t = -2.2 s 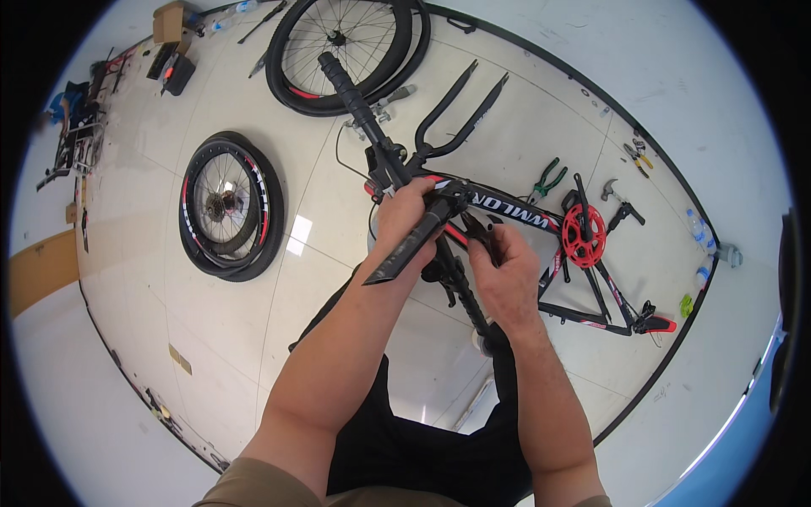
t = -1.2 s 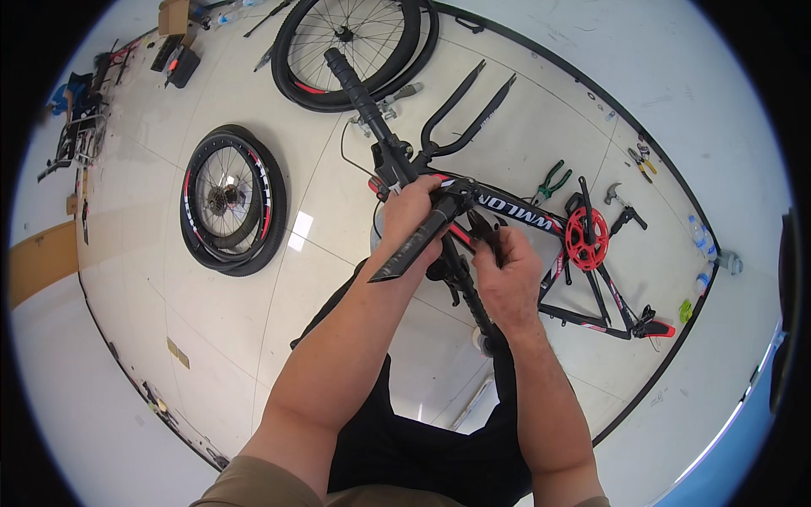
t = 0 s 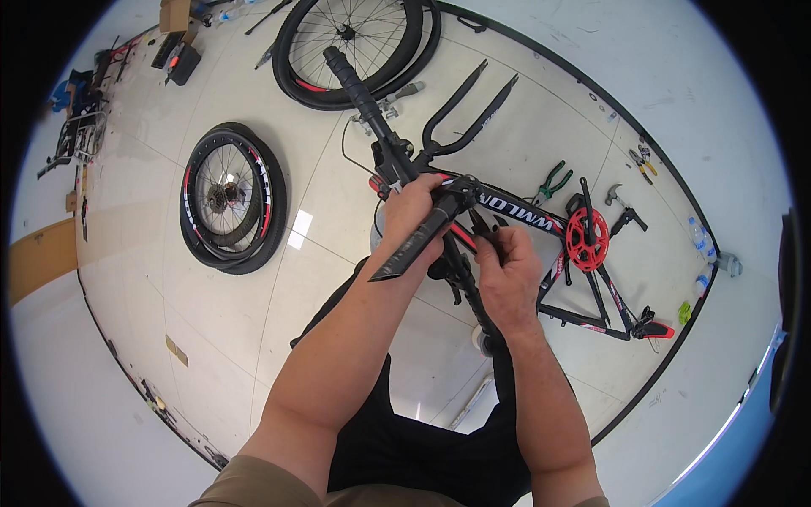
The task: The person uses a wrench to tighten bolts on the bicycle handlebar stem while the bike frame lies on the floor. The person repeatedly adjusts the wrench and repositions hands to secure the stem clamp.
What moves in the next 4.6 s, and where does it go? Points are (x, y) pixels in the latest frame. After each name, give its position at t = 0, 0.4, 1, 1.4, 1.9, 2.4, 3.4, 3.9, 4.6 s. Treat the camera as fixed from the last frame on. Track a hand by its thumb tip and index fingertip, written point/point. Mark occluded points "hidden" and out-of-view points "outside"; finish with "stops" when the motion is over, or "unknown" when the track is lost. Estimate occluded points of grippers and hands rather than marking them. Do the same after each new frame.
black handlebar with stem: (436, 215) (437, 215) (437, 215) (438, 215) (439, 217) (438, 216) (426, 207) stops
adjustable wrench: (488, 234) (488, 233) (483, 229) (481, 229) (482, 229) (481, 228) (472, 228) (481, 226) (475, 247)
right hand: (479, 240)/(488, 239) (478, 239)/(488, 239) (483, 231)/(486, 223) (490, 230)/(486, 224) (490, 226)/(486, 222) (490, 222)/(483, 224) (481, 221)/(472, 221) (490, 221)/(485, 221) (487, 216)/(464, 237)

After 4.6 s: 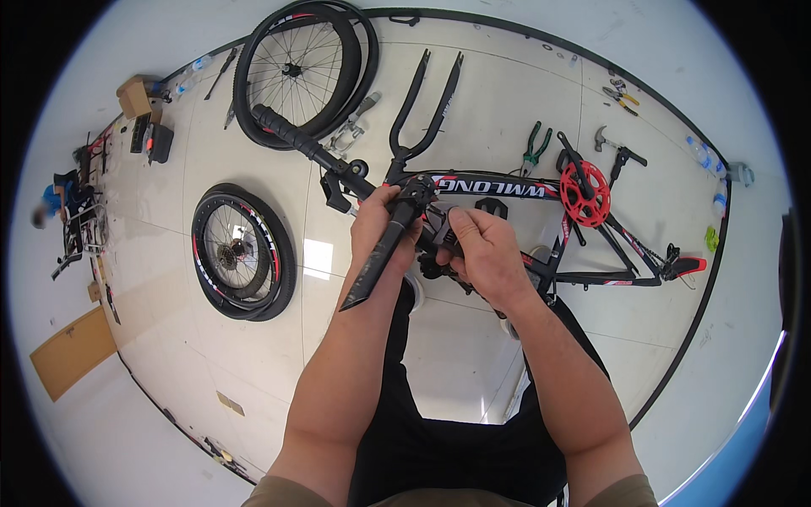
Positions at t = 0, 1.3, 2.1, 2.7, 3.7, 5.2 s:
adjustable wrench: (452, 241) (456, 246) (457, 242) (456, 227) stops
right hand: (454, 207)/(440, 234) (448, 220)/(440, 235) (451, 218)/(445, 237) (449, 223)/(445, 224) (445, 225)/(441, 212) (446, 233)/(448, 226)

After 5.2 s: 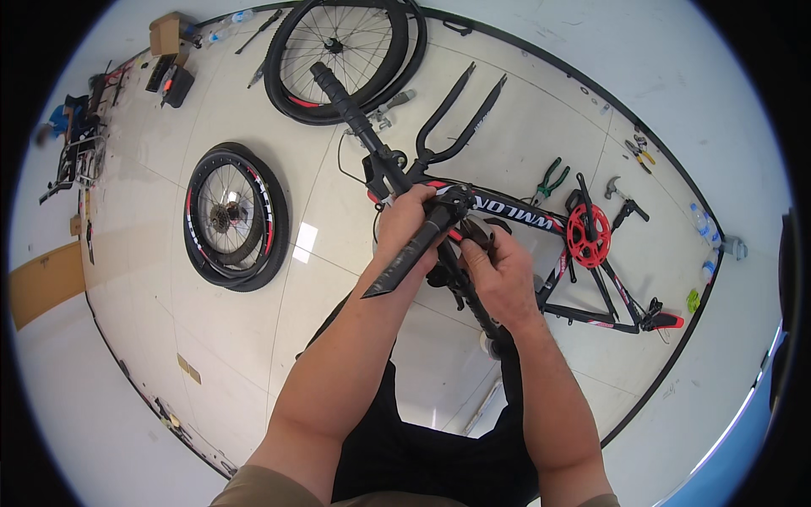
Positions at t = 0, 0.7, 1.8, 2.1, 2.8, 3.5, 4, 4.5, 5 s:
adjustable wrench: (479, 237) (478, 239) (485, 268) (486, 270) (482, 260) (478, 247) (480, 243) stops
right hand: (466, 244)/(469, 238) (467, 241)/(473, 226) (479, 233)/(470, 253) (480, 232)/(472, 256) (478, 235)/(466, 251) (475, 233)/(463, 242) (477, 234)/(465, 242) (469, 241)/(463, 244) (468, 239)/(473, 233)

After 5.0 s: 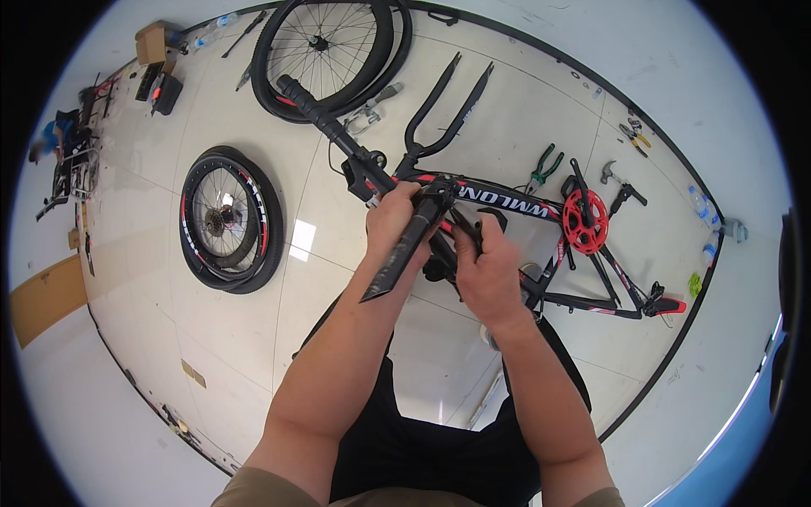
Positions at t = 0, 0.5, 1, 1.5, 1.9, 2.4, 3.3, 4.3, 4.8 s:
black handlebar with stem: (424, 213) (423, 210) (393, 196) (401, 204) (408, 208) (411, 211) stops
adjustable wrench: (469, 231) (468, 227) (503, 202) (498, 208) (464, 244) (469, 268) (465, 266) (461, 236) (460, 226)
left hand: (414, 185)/(419, 187) (412, 182)/(418, 185) (388, 165)/(400, 169) (399, 172)/(406, 179) (404, 175)/(410, 180) stops
right hand: (458, 230)/(463, 224) (462, 227)/(466, 217) (504, 200)/(496, 209) (495, 205)/(486, 223) (466, 225)/(456, 247) (459, 225)/(445, 242) (456, 222)/(448, 242) (454, 225)/(450, 237) (452, 224)/(449, 230)

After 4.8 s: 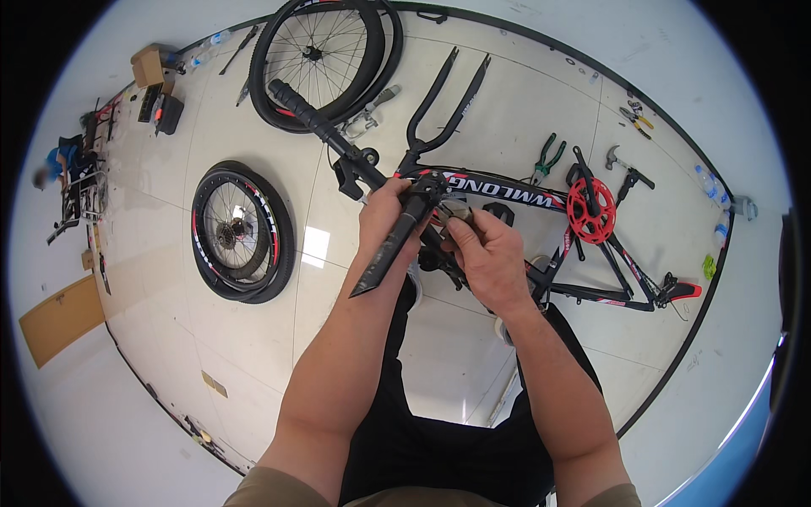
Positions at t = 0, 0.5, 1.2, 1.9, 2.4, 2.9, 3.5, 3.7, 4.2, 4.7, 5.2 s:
adjustable wrench: (460, 224) (462, 226) (471, 224) (467, 248) (467, 234) (468, 236) (473, 261) (474, 261) (468, 249) (465, 241) (464, 229)
right hand: (452, 222)/(450, 229) (452, 226)/(456, 208) (458, 227)/(459, 215) (453, 226)/(448, 239) (452, 230)/(447, 233) (453, 232)/(449, 238) (455, 240)/(446, 237) (455, 239)/(448, 237) (453, 236)/(454, 239) (453, 235)/(458, 238) (451, 231)/(451, 239)

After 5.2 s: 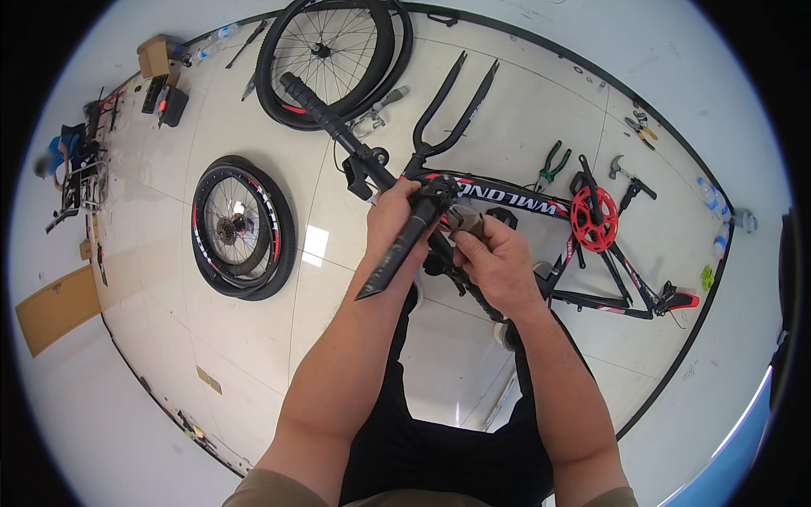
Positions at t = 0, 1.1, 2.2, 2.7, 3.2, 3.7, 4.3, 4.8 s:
adjustable wrench: (471, 233) (477, 232) (476, 263) (477, 267) (471, 231) (469, 231) (501, 249) (495, 257)
right hand: (459, 235)/(458, 243) (464, 235)/(467, 213) (464, 232)/(458, 246) (466, 233)/(461, 246) (460, 232)/(463, 242) (457, 237)/(460, 238) (476, 224)/(483, 227) (477, 218)/(474, 221)

